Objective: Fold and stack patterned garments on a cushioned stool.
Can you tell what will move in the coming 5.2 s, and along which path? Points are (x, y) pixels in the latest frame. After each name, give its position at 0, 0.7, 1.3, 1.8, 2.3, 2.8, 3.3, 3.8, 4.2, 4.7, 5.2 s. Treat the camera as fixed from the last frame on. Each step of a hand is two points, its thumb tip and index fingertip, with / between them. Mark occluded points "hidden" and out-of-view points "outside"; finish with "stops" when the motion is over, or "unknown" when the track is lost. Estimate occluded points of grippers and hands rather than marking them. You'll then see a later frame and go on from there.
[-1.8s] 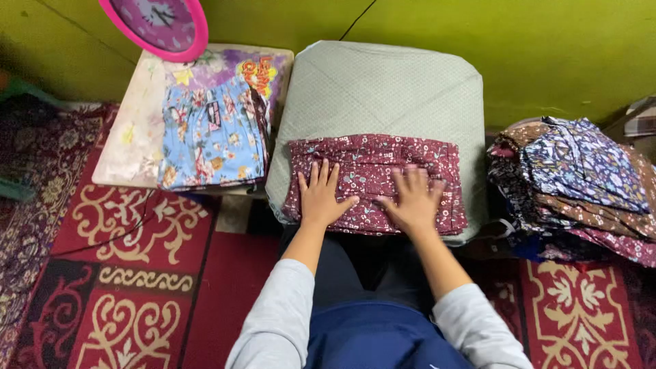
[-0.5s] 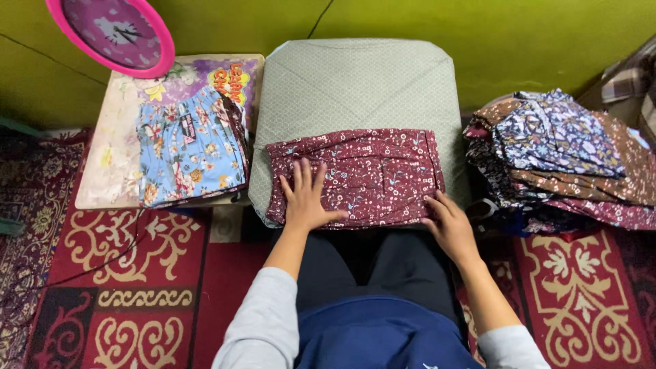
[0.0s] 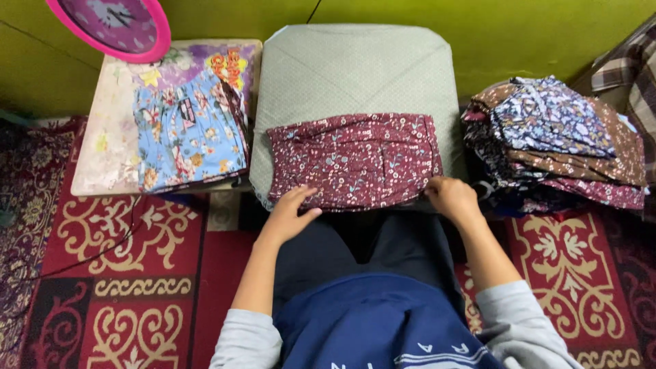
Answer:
maroon floral pants: (355, 162) (354, 158) (350, 175) (350, 174) (352, 171) (366, 167) (361, 166) (356, 170) (361, 171) (360, 174) (358, 177)
left hand: (320, 213)/(317, 190) (254, 143)/(244, 123) (311, 174)/(295, 150) (310, 174)/(296, 151) (305, 174)/(291, 153) (372, 147)/(364, 127) (334, 212)/(328, 195) (304, 222)/(304, 214) (351, 187)/(341, 165) (350, 198)/(324, 169) (338, 191)/(324, 165)
right hand: (430, 195)/(430, 190) (323, 197)/(313, 193) (388, 151)/(407, 134) (375, 131)/(381, 116) (399, 185)/(413, 161) (380, 195)/(373, 167) (429, 185)/(451, 166) (423, 203)/(439, 176) (360, 186)/(373, 157) (385, 169)/(404, 144) (409, 144)/(405, 127)

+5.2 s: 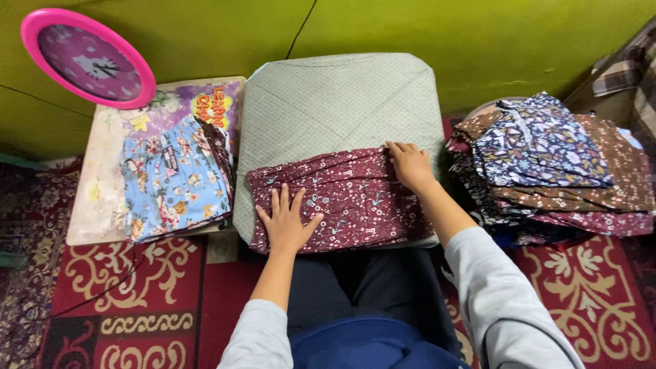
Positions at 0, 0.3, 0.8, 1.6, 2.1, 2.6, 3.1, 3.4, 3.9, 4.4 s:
maroon floral pants: (340, 200) (337, 203) (338, 150) (346, 194) (347, 196) (343, 195) (346, 197) (350, 195) (347, 199) (347, 192)
left hand: (319, 218)/(303, 191) (296, 194)/(287, 179) (247, 146)/(248, 132) (318, 204)/(314, 188) (331, 218)/(312, 185) (331, 218)/(313, 184) (327, 216)/(308, 184) (315, 224)/(305, 204) (239, 194)/(239, 173) (313, 212)/(294, 184)
right hand: (391, 160)/(387, 142) (393, 167)/(392, 158) (426, 107)/(423, 95) (367, 194)/(373, 173) (392, 190)/(411, 165) (378, 159)/(392, 136) (413, 231)/(410, 214) (424, 227)/(418, 218) (292, 244)/(275, 236) (374, 191)/(386, 157)

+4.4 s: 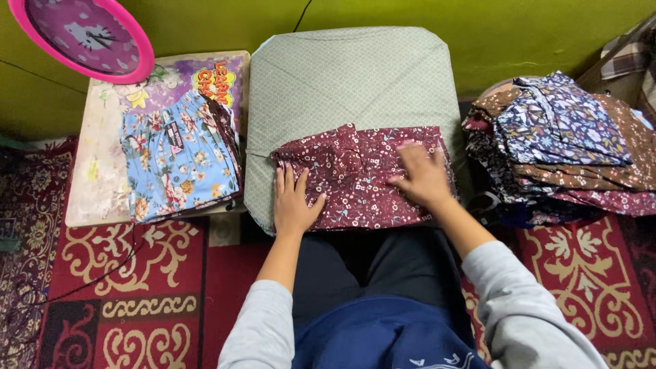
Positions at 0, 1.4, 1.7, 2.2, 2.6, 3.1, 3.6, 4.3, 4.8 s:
maroon floral pants: (359, 178) (368, 183) (370, 181) (367, 181) (368, 182) (367, 183) (365, 178) (368, 182) (379, 205)
left hand: (324, 197)/(306, 169) (305, 194)/(289, 172) (299, 193)/(280, 171) (317, 196)/(291, 169) (336, 215)/(310, 173) (336, 215)/(311, 173) (336, 211)/(312, 170) (308, 229)/(313, 219) (275, 193)/(283, 186)
right hand: (386, 178)/(398, 144) (309, 234)/(312, 185) (314, 216)/(310, 191) (503, 190)/(494, 168) (345, 217)/(356, 181) (337, 195)/(351, 158) (369, 163)/(387, 133) (440, 228)/(437, 209) (490, 197)/(483, 192)

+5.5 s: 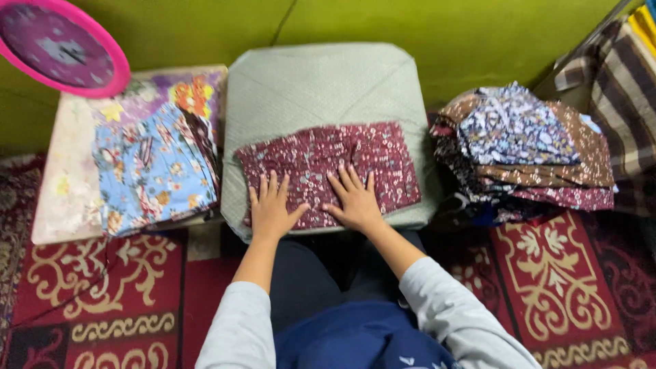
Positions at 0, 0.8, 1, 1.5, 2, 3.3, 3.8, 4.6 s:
left hand: (308, 206)/(287, 176) (304, 205)/(284, 176) (304, 207)/(284, 177) (299, 205)/(278, 177) (305, 221)/(273, 183) (299, 210)/(282, 188) (301, 210)/(283, 187) (300, 210)/(257, 180)
right hand: (324, 207)/(330, 177) (327, 180)/(334, 143) (357, 157)/(373, 130) (396, 208)/(395, 194) (385, 184)/(386, 179) (349, 158)/(352, 136) (364, 188)/(380, 164) (356, 182)/(349, 190)

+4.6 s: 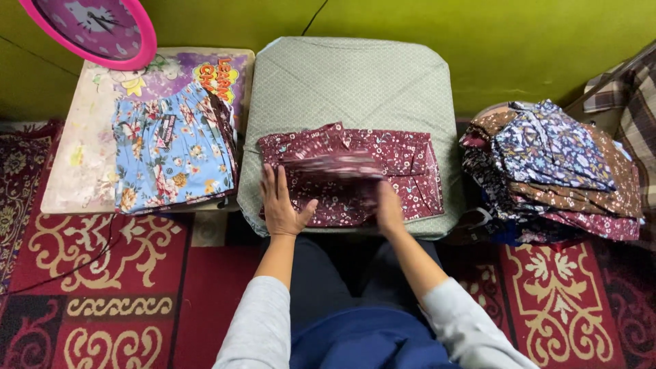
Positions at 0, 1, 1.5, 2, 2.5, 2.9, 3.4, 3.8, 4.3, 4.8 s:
left hand: (320, 201)/(280, 165) (325, 205)/(300, 169) (326, 201)/(299, 165) (324, 203)/(298, 167) (322, 201)/(297, 166) (324, 213)/(316, 182) (347, 227)/(345, 220) (347, 223)/(346, 219) (350, 229)/(346, 224) (297, 195)/(298, 182)
right hand: (379, 180)/(369, 186) (334, 202)/(343, 169) (383, 178)/(400, 155) (382, 157)/(394, 132) (386, 201)/(403, 171) (388, 204)/(405, 174) (399, 226)/(404, 203) (408, 218)/(405, 208) (419, 218)/(412, 212) (353, 194)/(352, 195)

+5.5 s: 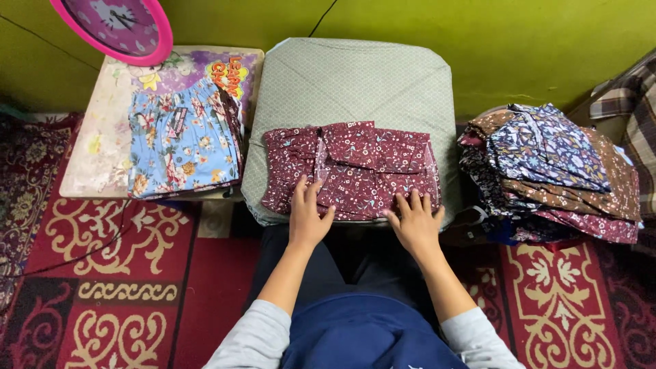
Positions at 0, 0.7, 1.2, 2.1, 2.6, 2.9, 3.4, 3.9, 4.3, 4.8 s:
maroon floral pants: (351, 172) (357, 176) (357, 178) (326, 181) (323, 175) (321, 177) (314, 180) (317, 178) (330, 154) (356, 161)
left hand: (333, 210)/(320, 181) (369, 234)/(349, 192) (368, 234)/(350, 192) (308, 196)/(310, 183) (353, 175)/(351, 154) (372, 138)/(379, 129) (367, 132)/(359, 127) (365, 121)/(357, 121) (332, 75)/(325, 80) (323, 200)/(317, 198)
right hand: (384, 213)/(397, 195) (338, 160)/(358, 134) (346, 160)/(361, 139) (351, 197)/(349, 173) (346, 209)/(357, 181) (346, 209)/(358, 181) (345, 210)/(356, 181) (343, 211)/(358, 179) (377, 173)/(378, 164) (413, 195)/(395, 194)

